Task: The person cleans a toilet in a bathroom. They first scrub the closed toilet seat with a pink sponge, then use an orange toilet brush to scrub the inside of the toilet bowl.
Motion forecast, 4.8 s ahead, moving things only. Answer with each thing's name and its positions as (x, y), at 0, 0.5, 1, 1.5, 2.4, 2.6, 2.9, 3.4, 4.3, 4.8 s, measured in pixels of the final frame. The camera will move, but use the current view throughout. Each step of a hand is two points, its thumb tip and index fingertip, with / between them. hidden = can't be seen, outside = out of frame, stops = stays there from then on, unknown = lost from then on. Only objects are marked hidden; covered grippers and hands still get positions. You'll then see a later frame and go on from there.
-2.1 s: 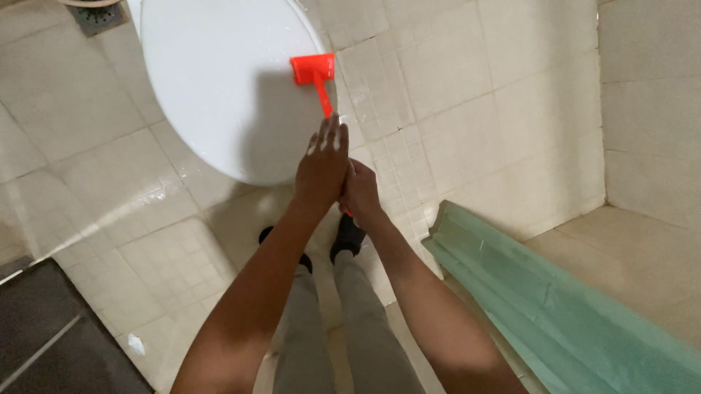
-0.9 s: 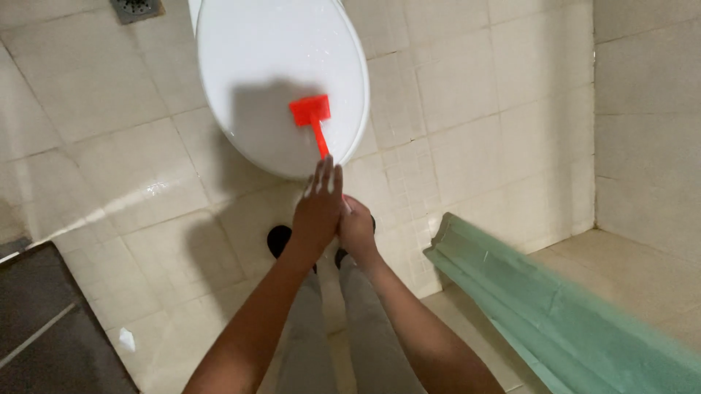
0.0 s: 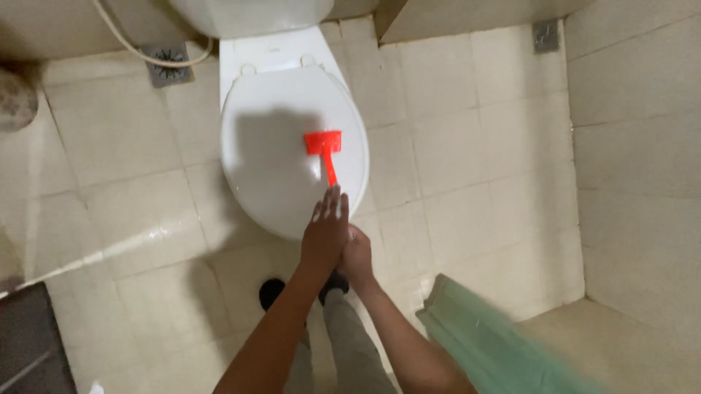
orange toilet brush: (329, 163) (345, 213) (336, 129) (342, 186) (348, 190) (350, 169) (344, 148) (336, 200) (318, 189) (301, 144)
left hand: (346, 228)/(341, 194) (364, 273)/(360, 245) (352, 191)/(347, 156) (350, 244)/(351, 218) (352, 246)/(355, 222) (356, 226)/(358, 197) (348, 204)/(350, 177) (347, 265)/(346, 229) (338, 262)/(332, 222) (311, 200)/(310, 171)
right hand: (345, 231)/(334, 230) (361, 280)/(352, 275) (355, 192)/(344, 190) (357, 252)/(342, 255) (356, 257)/(341, 260) (353, 237)/(345, 225) (352, 210)/(336, 212) (350, 262)/(335, 264) (328, 266)/(323, 250) (315, 214)/(305, 208)

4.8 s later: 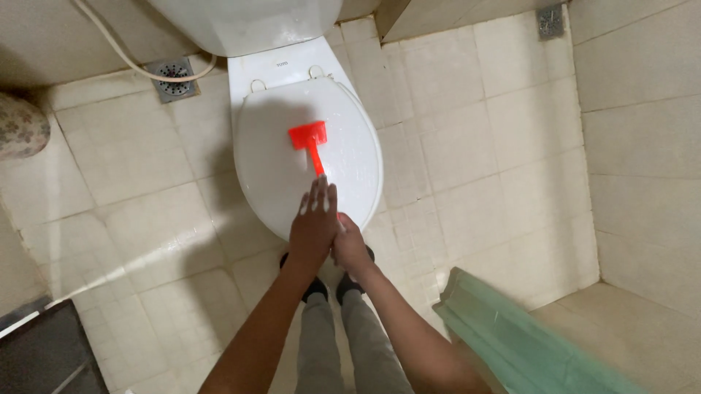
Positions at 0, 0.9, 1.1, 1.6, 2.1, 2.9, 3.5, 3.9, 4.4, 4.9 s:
orange toilet brush: (315, 158) (302, 155) (314, 208) (283, 155) (303, 224) (270, 195) (252, 170) (284, 222) (246, 170) (292, 224)
left hand: (329, 213)/(327, 184) (320, 216)/(315, 184) (333, 274)/(326, 238) (307, 216)/(295, 181) (326, 288)/(315, 253) (296, 256)/(280, 222) (275, 227)/(259, 193) (305, 279)/(291, 248) (268, 224)/(251, 192) (312, 276)/(300, 245)
right hand: (334, 226)/(323, 220) (324, 219)/(312, 219) (337, 274)/(324, 271) (309, 221)/(299, 217) (331, 289)/(320, 294) (298, 263)/(292, 265) (280, 231)/(279, 228) (309, 287)/(303, 288) (273, 228)/(271, 230) (318, 284)/(317, 297)

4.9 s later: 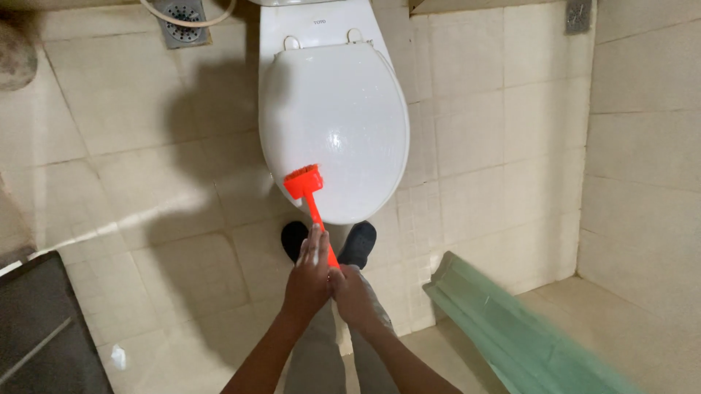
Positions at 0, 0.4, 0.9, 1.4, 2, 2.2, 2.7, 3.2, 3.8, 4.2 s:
orange toilet brush: (312, 206) (282, 137) (303, 185) (285, 98) (291, 183) (280, 153) (289, 161) (280, 111) (275, 162) (263, 78)
left hand: (329, 261)/(322, 229) (301, 194)/(287, 158) (324, 241)/(312, 207) (302, 158)/(291, 119) (315, 237)/(299, 202) (305, 214)/(289, 174) (313, 218)/(299, 180) (302, 171)/(288, 130) (303, 222)/(282, 179) (281, 147)/(268, 98)
right hand: (333, 269)/(328, 281) (304, 197)/(302, 198) (328, 246)/(324, 256) (301, 165)/(297, 172) (317, 248)/(319, 252) (308, 216)/(306, 221) (317, 220)/(314, 226) (305, 174)/(303, 189) (304, 221)/(306, 226) (285, 152)/(291, 156)

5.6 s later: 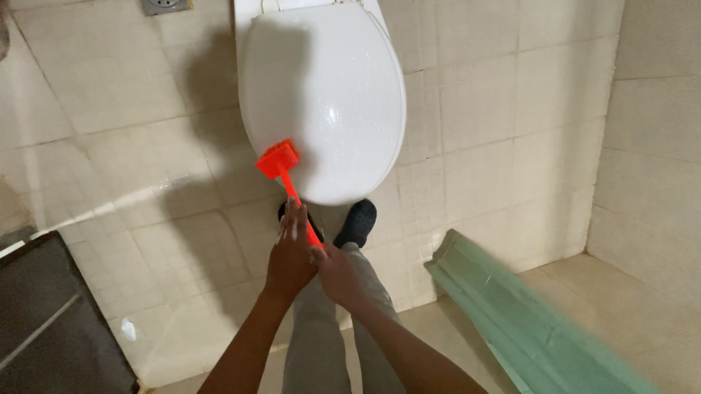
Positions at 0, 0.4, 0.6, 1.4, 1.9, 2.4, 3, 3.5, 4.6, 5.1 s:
orange toilet brush: (288, 184) (255, 127) (261, 135) (258, 149) (311, 188) (299, 149) (309, 129) (341, 204) (345, 168) (345, 148)
left hand: (318, 242)/(298, 203) (286, 186)/(266, 147) (290, 193)/(271, 154) (291, 201)/(268, 164) (346, 242)/(322, 208) (320, 207)/(308, 168) (325, 190)/(318, 149) (362, 259)/(353, 223) (363, 222)/(357, 188) (361, 206)/(357, 170)
right hand: (315, 247)/(313, 254) (287, 197)/(286, 194) (290, 197)/(294, 204) (292, 209)/(294, 214) (336, 250)/(338, 260) (324, 213)/(320, 226) (328, 196)/(323, 212) (359, 267)/(351, 281) (364, 233)/(356, 244) (363, 213)/(355, 228)

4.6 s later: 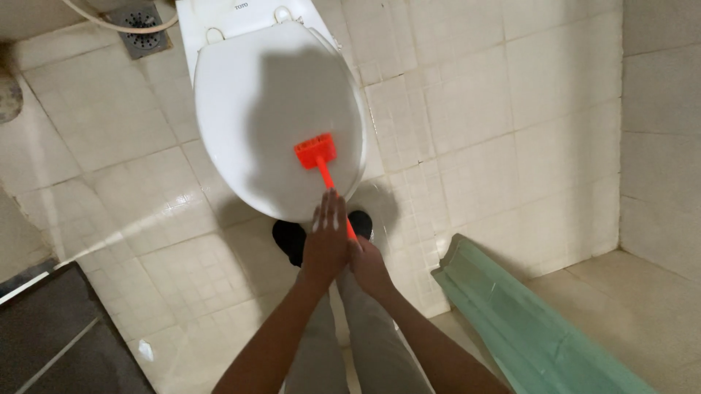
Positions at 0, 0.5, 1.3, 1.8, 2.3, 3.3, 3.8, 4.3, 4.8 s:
orange toilet brush: (325, 174) (321, 154) (314, 123) (332, 183) (315, 146) (299, 163) (269, 84) (282, 140) (231, 65)
left hand: (348, 230)/(337, 196) (343, 214)/(333, 178) (336, 181)/(326, 144) (353, 240)/(344, 209) (337, 206)/(327, 170) (318, 226)/(308, 188) (290, 145)/(279, 104) (295, 209)/(290, 167) (257, 133)/(242, 88)
right hand: (351, 240)/(345, 250) (347, 221)/(341, 236) (340, 188)/(329, 198) (355, 249)/(345, 259) (338, 211)/(333, 228) (321, 227)/(316, 246) (293, 149)/(288, 172) (303, 212)/(298, 233) (257, 136)/(254, 162)

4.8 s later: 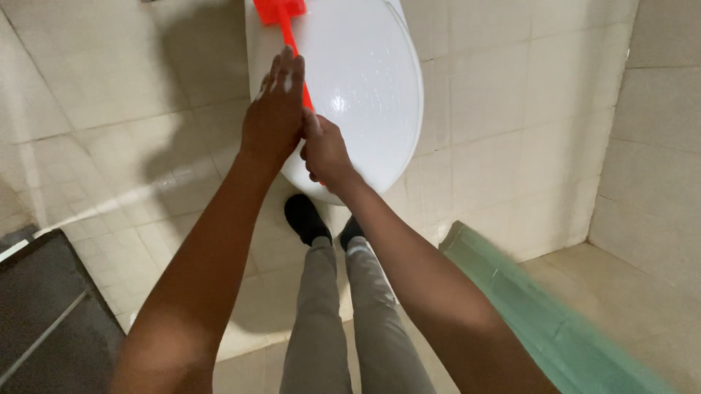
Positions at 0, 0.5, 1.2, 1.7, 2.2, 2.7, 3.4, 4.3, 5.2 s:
orange toilet brush: (288, 34) (324, 134) (336, 120) (330, 20) (346, 133) (338, 22) (355, 51) (356, 86) (341, 109)
left hand: (301, 108)/(294, 59) (338, 205)/(335, 165) (349, 190)/(344, 143) (338, 99)/(336, 38) (359, 189)/(358, 155) (349, 94)/(344, 43) (362, 113)/(364, 65) (368, 147)/(367, 130) (356, 169)/(355, 160)
right hand: (306, 109)/(296, 136) (348, 213)/(335, 229) (354, 199)/(344, 217) (352, 98)/(340, 132) (369, 212)/(355, 229) (363, 103)/(353, 135) (377, 129)/(366, 155) (379, 155)/(363, 173) (364, 182)/(349, 202)

